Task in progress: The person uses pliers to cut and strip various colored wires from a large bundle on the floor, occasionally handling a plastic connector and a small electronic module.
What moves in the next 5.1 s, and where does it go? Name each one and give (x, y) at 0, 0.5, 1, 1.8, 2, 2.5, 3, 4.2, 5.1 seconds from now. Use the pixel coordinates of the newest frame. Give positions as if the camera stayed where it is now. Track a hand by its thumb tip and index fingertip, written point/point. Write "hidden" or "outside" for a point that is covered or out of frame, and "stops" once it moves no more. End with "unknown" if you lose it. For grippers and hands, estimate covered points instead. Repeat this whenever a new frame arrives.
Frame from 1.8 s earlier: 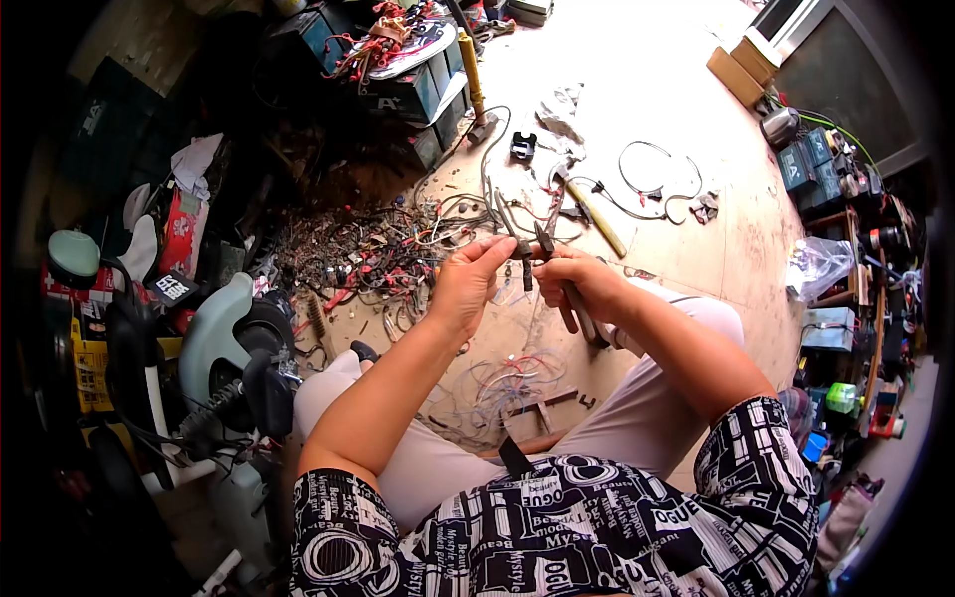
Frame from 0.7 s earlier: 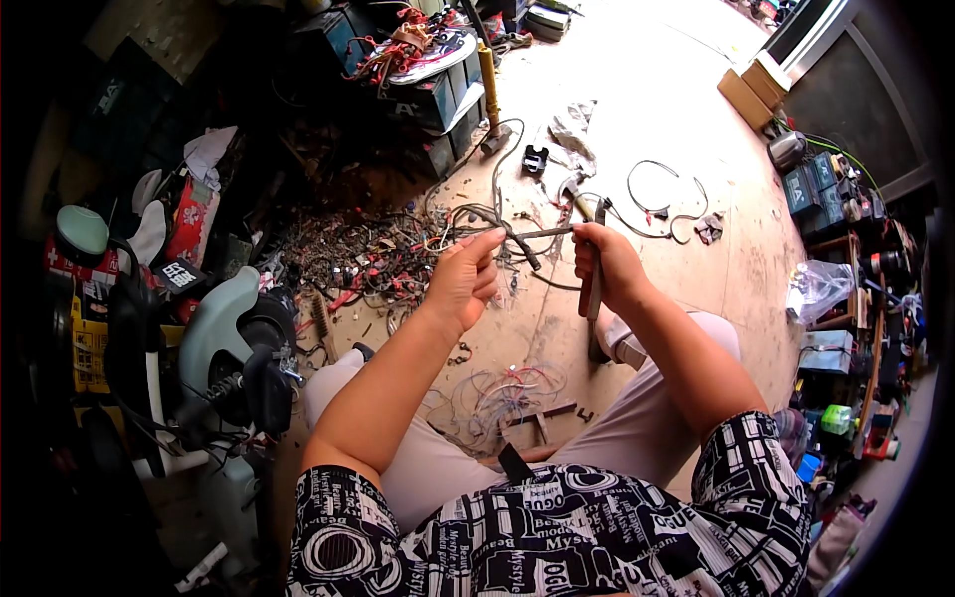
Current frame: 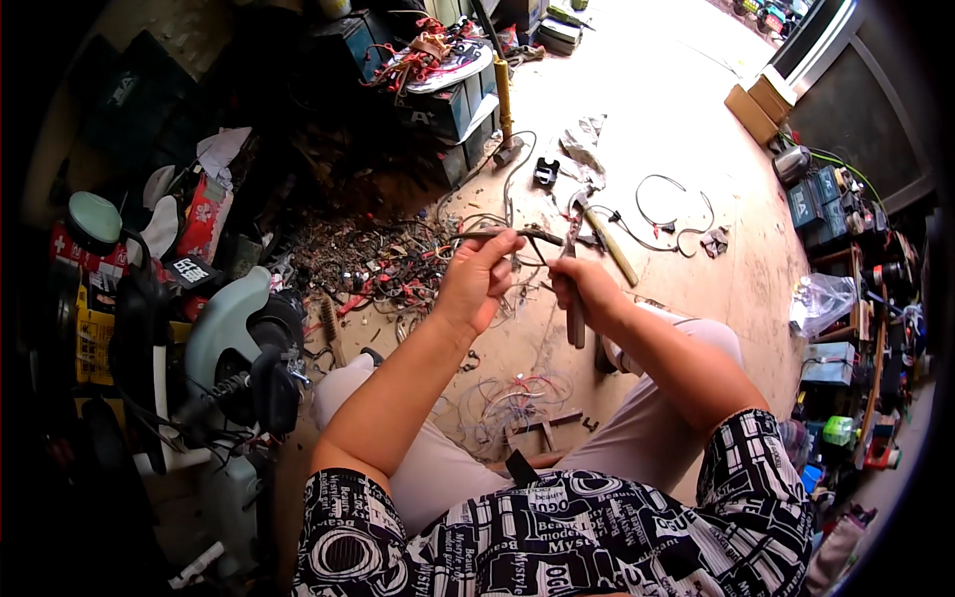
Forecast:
red-handled cutting pliers: (573, 287) (618, 238) (637, 225) (706, 227) (709, 231) (732, 243) (677, 230) (549, 298) (642, 262)
long dark sheathed cable: (534, 234) (544, 220) (548, 219) (564, 237) (560, 245) (550, 253) (534, 266) (464, 279) (481, 256)
left hand: (508, 235)/(506, 236) (488, 229)/(488, 234) (481, 234)/(480, 249) (451, 258)/(443, 274) (440, 268)/(430, 280) (385, 281)/(380, 295) (387, 261)/(385, 274) (386, 236)/(381, 249) (334, 242)/(338, 251)
right hand: (551, 263)/(560, 279) (610, 205)/(613, 216) (633, 189)/(634, 199) (707, 201)/(701, 209) (711, 205)/(707, 219) (730, 217)/(727, 232) (660, 208)/(665, 215) (529, 308)/(538, 318) (617, 265)/(637, 273)

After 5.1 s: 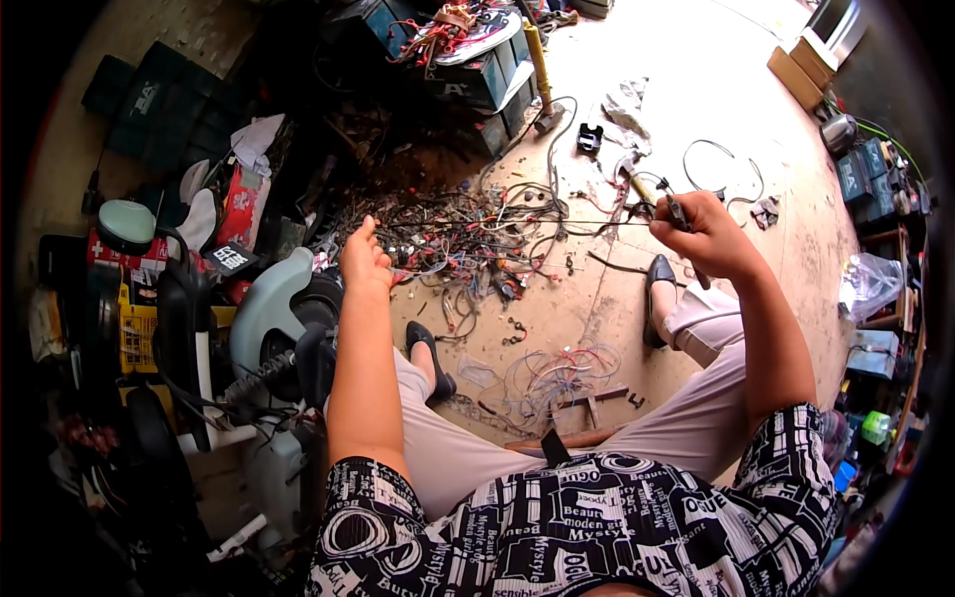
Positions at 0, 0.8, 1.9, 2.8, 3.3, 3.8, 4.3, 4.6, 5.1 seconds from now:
red-handled cutting pliers: (682, 227) (592, 253) (714, 136) (614, 248) (762, 193) (736, 191) (766, 161) (786, 153) (800, 184)
long dark sheathed cable: (515, 222) (560, 260) (612, 261) (545, 222) (629, 187) (673, 187) (705, 158) (718, 149) (750, 185)
left hand: (368, 215)/(372, 224) (553, 248)/(548, 254) (557, 252)/(569, 261) (489, 217)/(472, 244) (354, 210)/(354, 239) (389, 212)/(387, 235) (450, 213)/(447, 248) (461, 222)/(455, 252) unknown
right hand: (655, 230)/(678, 239) (555, 209)/(559, 236) (719, 98)/(716, 123) (578, 207)/(601, 223) (762, 143)/(763, 165) (717, 158)/(729, 166) (746, 128)/(750, 131) (777, 116)/(788, 133) (796, 157)/(807, 168)

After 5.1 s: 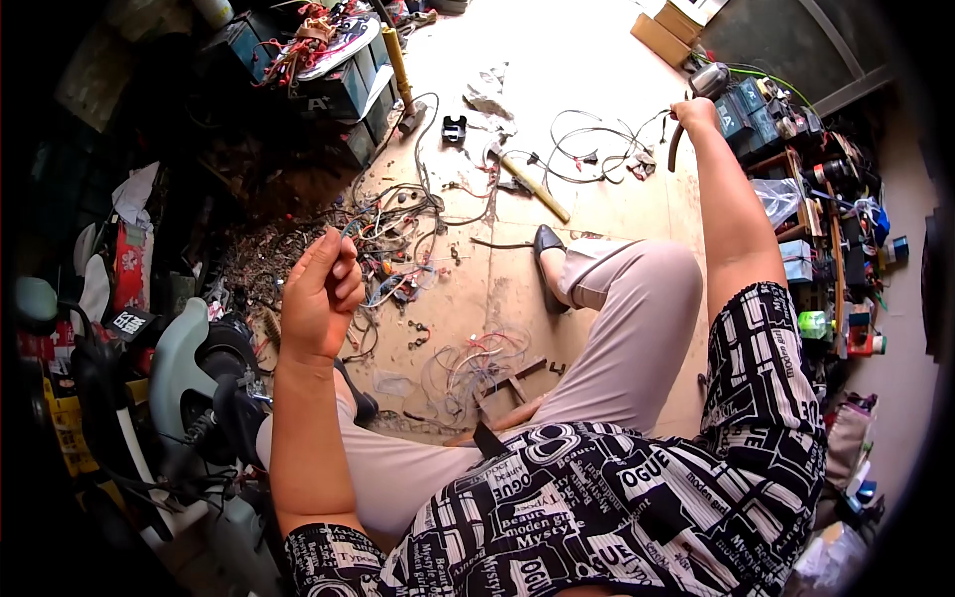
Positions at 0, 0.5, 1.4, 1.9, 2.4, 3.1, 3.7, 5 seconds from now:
red-handled cutting pliers: (679, 131) (707, 130) (504, 257) (548, 190) (576, 176) (540, 196) (473, 225) (481, 183)
long dark sheathed cable: (627, 142) (632, 150) (585, 155) stops
dark cable with connector end: hidden hidden hidden hidden (430, 246) (237, 150) (246, 218) (501, 272)
right hand: (672, 107)/(684, 115) (707, 108)/(720, 101) (504, 237)/(468, 255) (545, 168)/(511, 177) (580, 165)/(543, 170) (530, 196)/(502, 188) (441, 213)/(445, 220) (450, 166)/(444, 179)

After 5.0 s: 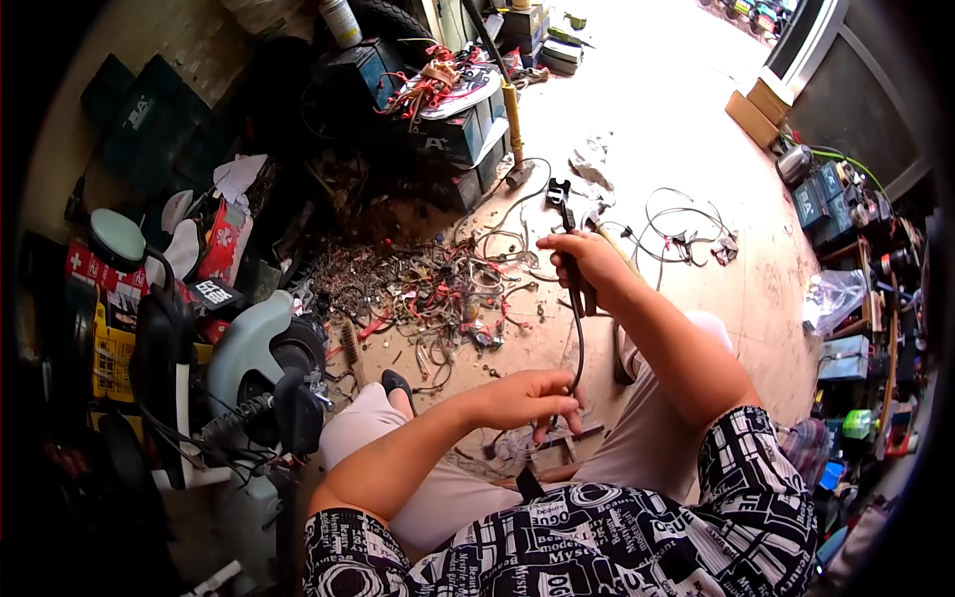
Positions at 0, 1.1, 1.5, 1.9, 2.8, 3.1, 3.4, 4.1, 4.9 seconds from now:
red-handled cutting pliers: (575, 258) (548, 270) (541, 254) (547, 286) (523, 287) (517, 287) (518, 287) (519, 292) (520, 297)
dark cable with connector end: (579, 340) (472, 282) (523, 300) (516, 316) (505, 322) (517, 318) (521, 318) (543, 337) (546, 347)
left hand: (575, 404)/(580, 408) (471, 252)/(489, 259) (535, 306)/(544, 304) (489, 268)/(495, 262) (470, 271)/(470, 264) (484, 272)/(483, 265) (488, 276)/(488, 271) (491, 281)/(494, 275) (502, 290)/(501, 280)
right hand: (551, 238)/(543, 249) (536, 288)/(541, 286) (522, 267)/(524, 267) (516, 287)/(524, 285) (518, 302)/(513, 269) (524, 307)/(532, 283) (522, 304)/(531, 286) (527, 311)/(536, 292) (530, 315)/(537, 303)

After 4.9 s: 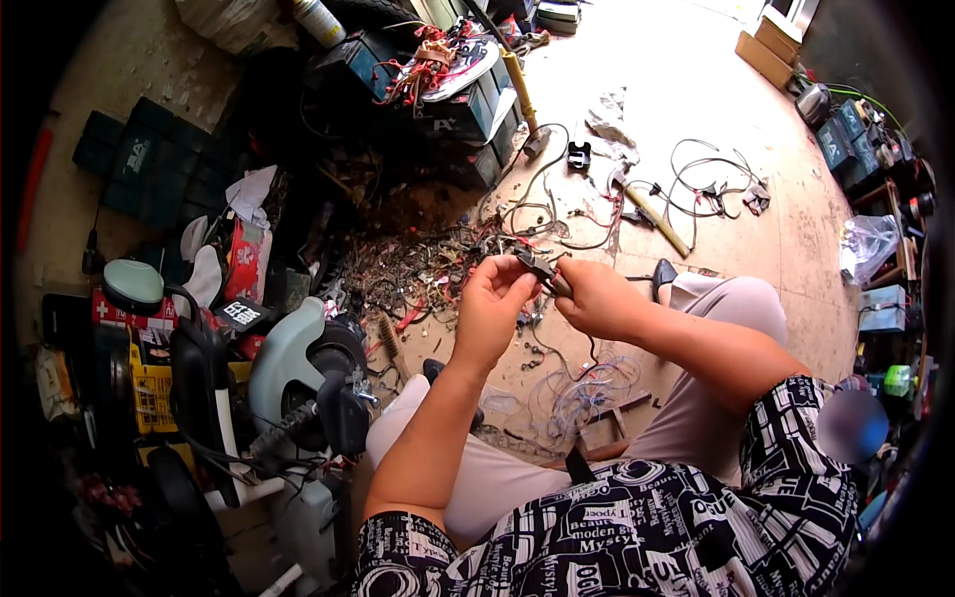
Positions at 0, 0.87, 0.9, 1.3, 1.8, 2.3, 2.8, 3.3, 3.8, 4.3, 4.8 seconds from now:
red-handled cutting pliers: (549, 278) (566, 280) (566, 280) (561, 282) (559, 282) (560, 285) (562, 289) (562, 288) (564, 293) (570, 326) (577, 346)
dark cable with connector end: (582, 328) (574, 312) (574, 312) (581, 315) (579, 314) (574, 313) (567, 314) (566, 312) (569, 334) (532, 378) (529, 345)
left hand: (529, 274)/(527, 263) (532, 280)/(534, 275) (531, 279)/(533, 275) (525, 273)/(529, 271) (526, 276)/(529, 273) (526, 280)/(531, 279) (526, 283)/(528, 281) (532, 283)/(535, 281) (533, 295)/(536, 291) (539, 341)/(537, 338) (526, 349)/(526, 348)
right hand: (562, 295)/(568, 281) (576, 296)/(577, 278) (575, 296)/(577, 278) (574, 299)/(579, 278) (569, 301)/(582, 279) (570, 299)/(582, 284) (571, 306)/(582, 287) (574, 304)/(583, 284) (569, 307)/(587, 294) (582, 330)/(593, 315) (576, 370)/(604, 368)

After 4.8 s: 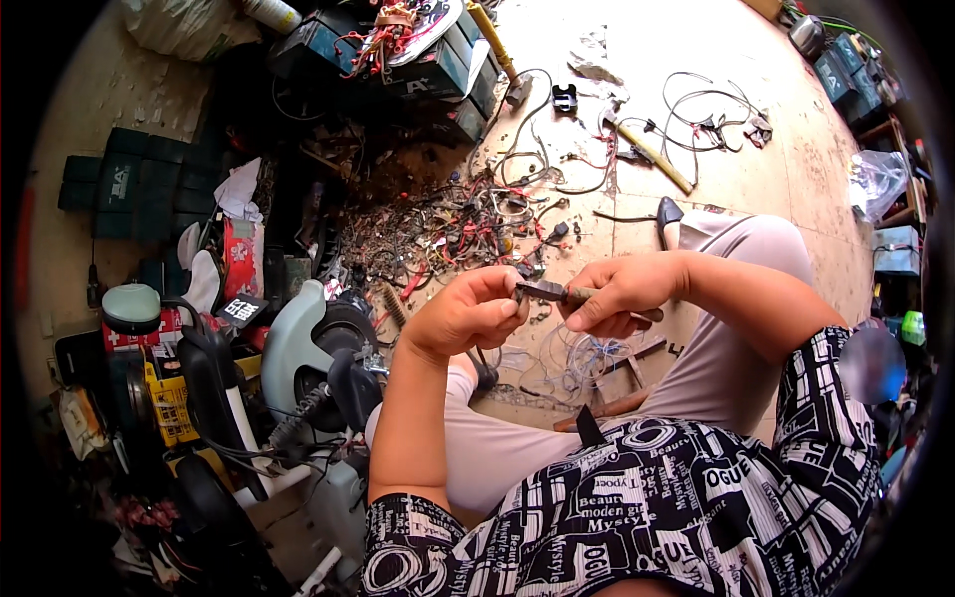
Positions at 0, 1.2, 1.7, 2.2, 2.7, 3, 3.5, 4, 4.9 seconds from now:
red-handled cutting pliers: (570, 297) (549, 211) (535, 218) (534, 220) (535, 225) (538, 225) stops
dark cable with connector end: (516, 301) (509, 266) (509, 229) (502, 226) (500, 225) (501, 226) stops
left hand: (513, 305)/(514, 305) (476, 226)/(473, 217) (473, 218)/(481, 211) (470, 224)/(484, 215) (470, 225)/(482, 218) (476, 225)/(488, 219) (480, 227)/(495, 219) (481, 230)/(495, 222) (485, 224)/(499, 218)
right hand: (570, 324)/(602, 320) (559, 234)/(565, 208) (523, 241)/(547, 244) (536, 235)/(549, 211) (535, 244)/(543, 211) (541, 243)/(554, 211) (543, 245)/(563, 216) (545, 249)/(568, 222) (550, 243)/(572, 216)

